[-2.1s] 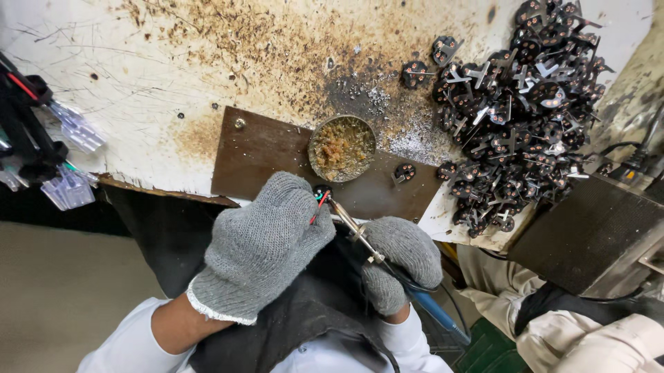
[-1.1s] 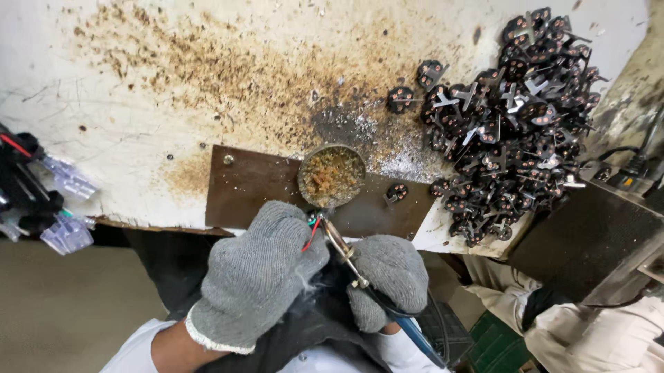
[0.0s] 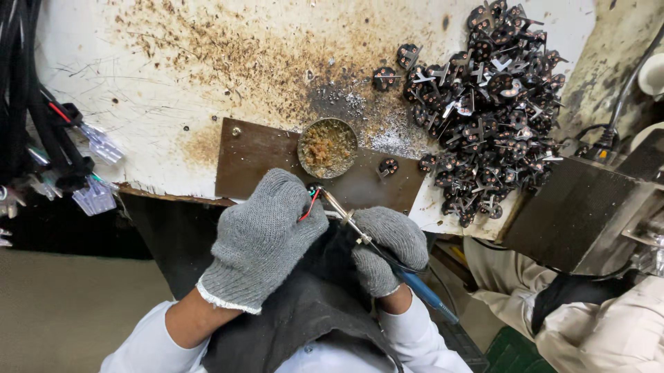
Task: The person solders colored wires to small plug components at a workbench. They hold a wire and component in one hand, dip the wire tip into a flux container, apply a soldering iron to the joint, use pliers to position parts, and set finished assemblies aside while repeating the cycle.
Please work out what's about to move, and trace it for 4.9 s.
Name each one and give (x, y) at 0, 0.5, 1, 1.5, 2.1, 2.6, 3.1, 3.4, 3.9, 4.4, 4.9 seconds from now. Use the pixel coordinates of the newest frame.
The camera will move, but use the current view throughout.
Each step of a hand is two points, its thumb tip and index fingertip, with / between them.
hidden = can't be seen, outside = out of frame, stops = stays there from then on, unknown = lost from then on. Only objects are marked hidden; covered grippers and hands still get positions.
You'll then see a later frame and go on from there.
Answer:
blue-handled soldering iron: (388, 259) (518, 289) (478, 198) hidden hidden hidden hidden (490, 316) (443, 226) (426, 250) (417, 214)
black cable with colored wires and round plug: (308, 205) (310, 216) (312, 216) (323, 210) hidden hidden (330, 192) (343, 211) (337, 199) stops
left hand: (323, 214)/(304, 205) (325, 219)/(307, 215) (324, 217)/(302, 222) (329, 209)/(317, 215) (332, 169)/(323, 176) (312, 180)/(303, 189) (338, 188)/(325, 194) (349, 210)/(332, 216) (347, 199)/(334, 201) (341, 203)/(328, 204) (343, 198)/(333, 202)
right hand: (350, 247)/(352, 226) (486, 250)/(500, 228) (454, 192)/(449, 152) (328, 97)/(330, 75) (337, 98)/(340, 81) (318, 107)/(321, 90) (511, 121)/(525, 90) (568, 329)/(581, 308) (428, 218)/(441, 194) (409, 204)/(429, 196) (398, 189)/(415, 178)

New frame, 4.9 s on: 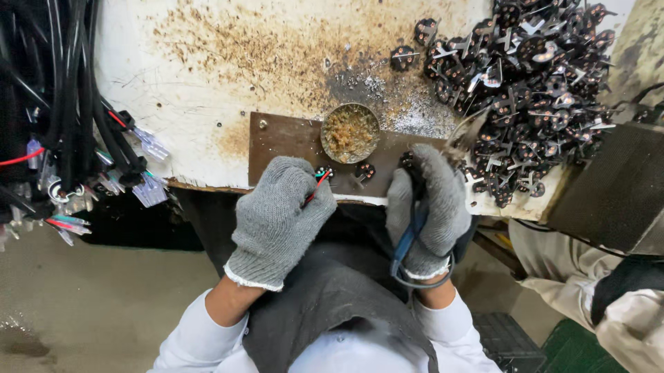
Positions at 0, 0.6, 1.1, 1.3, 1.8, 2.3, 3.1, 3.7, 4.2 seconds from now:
blue-handled soldering iron: (423, 202) (373, 237) (421, 208) (417, 194) (482, 220) (414, 187) (480, 204) (424, 213) (421, 220)
black cable with colored wires and round plug: (316, 186) (305, 189) (240, 90) outside hidden hidden hidden hidden hidden
black cable with colored wires: hidden hidden hidden hidden hidden (111, 17) (346, 197) (363, 218) (340, 220)
round black plug component: (409, 162) (388, 176) (394, 167) (397, 163) (405, 152) stops
left hand: (327, 186)/(313, 190) (311, 186)/(293, 182) (309, 159)/(310, 142) outside (148, 79)/(123, 91) (166, 69)/(153, 51) (339, 211)/(346, 194) (362, 218)/(361, 222) (358, 220)/(350, 207)
right hand: (400, 171)/(418, 155) (365, 205)/(372, 189) (407, 161)/(410, 149) (402, 165)/(421, 151) (464, 201)/(491, 170) (390, 175)/(387, 153) (429, 172)/(432, 183) (387, 211)/(412, 191) (376, 216)/(411, 195)

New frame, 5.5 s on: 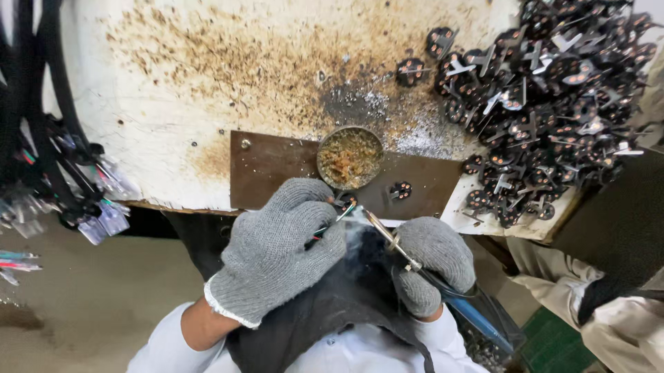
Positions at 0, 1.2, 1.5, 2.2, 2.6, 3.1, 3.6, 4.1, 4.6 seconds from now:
blue-handled soldering iron: (434, 280) (438, 269) (423, 272) (400, 274) (425, 264) (502, 265) (501, 264) (459, 253) (441, 275)
black cable with colored wires: (324, 228) (332, 221) (333, 219) (333, 221) (336, 214) (334, 220) (335, 223) (330, 230) (343, 253)
round black plug component: (345, 202) (348, 200) (347, 198) (346, 198) (347, 197) (350, 202) (350, 203) (352, 208) (353, 239)
round black plug component: (400, 191) (400, 191) (400, 191) (400, 191) (400, 191) (400, 191) (423, 193) (436, 182) (436, 182)
left hand: (339, 233)/(329, 217) (346, 219)/(334, 215) (340, 220)/(332, 212) (343, 222)/(332, 216) (345, 219)/(333, 212) (347, 219)/(335, 214) (345, 222)/(335, 217) (350, 235)/(333, 213) (343, 274)/(339, 260)
right hand: (399, 270)/(404, 247) (399, 255)/(403, 227) (381, 266)/(391, 236) (370, 272)/(382, 246) (388, 249)/(395, 221) (499, 237)/(488, 206) (477, 272)/(516, 221) (440, 232)/(454, 209) (400, 273)/(444, 244)

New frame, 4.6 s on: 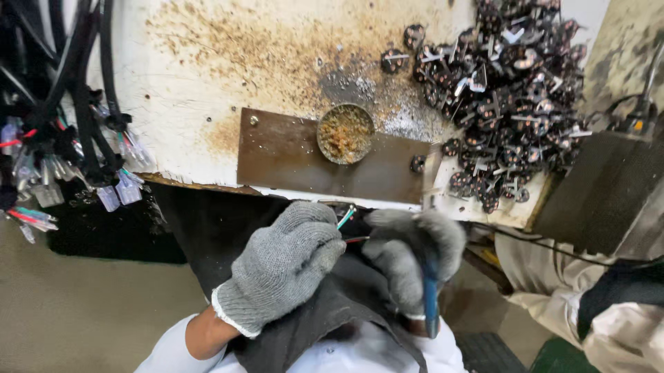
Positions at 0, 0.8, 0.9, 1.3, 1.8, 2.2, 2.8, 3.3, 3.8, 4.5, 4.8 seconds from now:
blue-handled soldering iron: (430, 249) (414, 240) (414, 234) (403, 238) (407, 212) (379, 233) (356, 224) (374, 223) (401, 233) (421, 239) (422, 236)
black cable with colored wires: (338, 228) (342, 235) (346, 235) (344, 231) (312, 160) (309, 201) (314, 192) (319, 196) (323, 193) (330, 188) (329, 186)
round black plug component: (348, 212) (344, 217) (349, 218) (347, 217) (342, 206) (338, 197) (340, 197) (332, 187) stops
left hand: (339, 248)/(335, 233) (345, 261)/(341, 244) (343, 262)/(339, 244) (336, 257)/(336, 237) (328, 162)/(309, 164) (317, 198)/(311, 188) (315, 178)/(309, 174) (326, 201)/(318, 190) (330, 202)/(318, 192) stops
right hand: (392, 251)/(430, 219) (363, 251)/(403, 216) (363, 249)/(402, 212) (360, 240)/(386, 218) (372, 192)/(390, 184) (331, 224)/(374, 204) (343, 206)/(346, 201) (340, 199)/(347, 193) (376, 220)/(389, 204) (383, 226)/(380, 215) (383, 217)/(380, 212)

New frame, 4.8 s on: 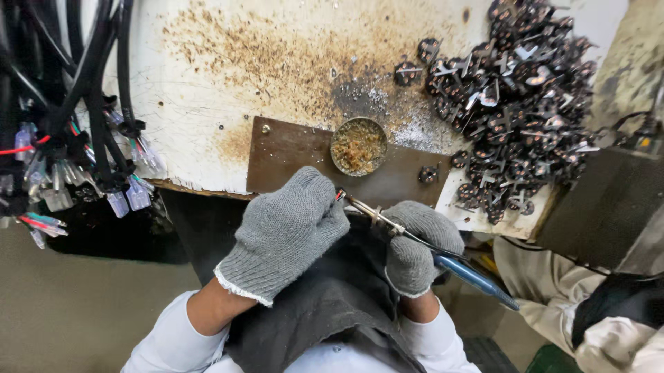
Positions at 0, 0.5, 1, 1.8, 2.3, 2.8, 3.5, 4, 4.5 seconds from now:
blue-handled soldering iron: (427, 249) (435, 231) (435, 266) (420, 257) (430, 244) (430, 256) (429, 250) (467, 234) (424, 221)
round black plug component: (427, 174) (427, 174) (427, 174) (427, 174) (427, 174) (427, 174) (427, 174) (427, 174) (412, 191)
right hand: (389, 228)/(386, 222) (403, 222)/(396, 213) (400, 243)/(406, 235) (384, 248)/(383, 226) (390, 234)/(392, 217) (396, 252)/(394, 226) (397, 240)/(392, 220) (459, 219)/(488, 196) (401, 189)/(421, 180)

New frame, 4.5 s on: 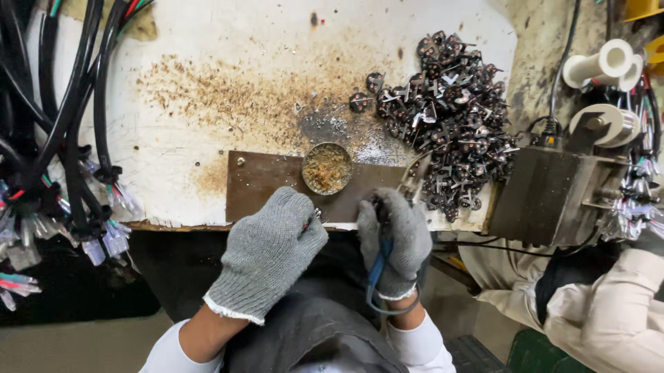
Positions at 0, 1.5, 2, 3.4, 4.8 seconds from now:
blue-handled soldering iron: (392, 228) (403, 228) (382, 219) (377, 216) (384, 235)
black cable with colored wires: (309, 221) (294, 223) (297, 222) hidden hidden
round black plug component: (378, 203) (332, 197) stops
left hand: (320, 224)/(305, 222) (305, 225)/(294, 221) (305, 219)/(296, 215) outside (294, 284)/(304, 274)
right hand: (368, 203)/(384, 193) (393, 195)/(400, 188) (360, 196)/(363, 188) (363, 200)/(370, 195) (380, 265)/(394, 219)

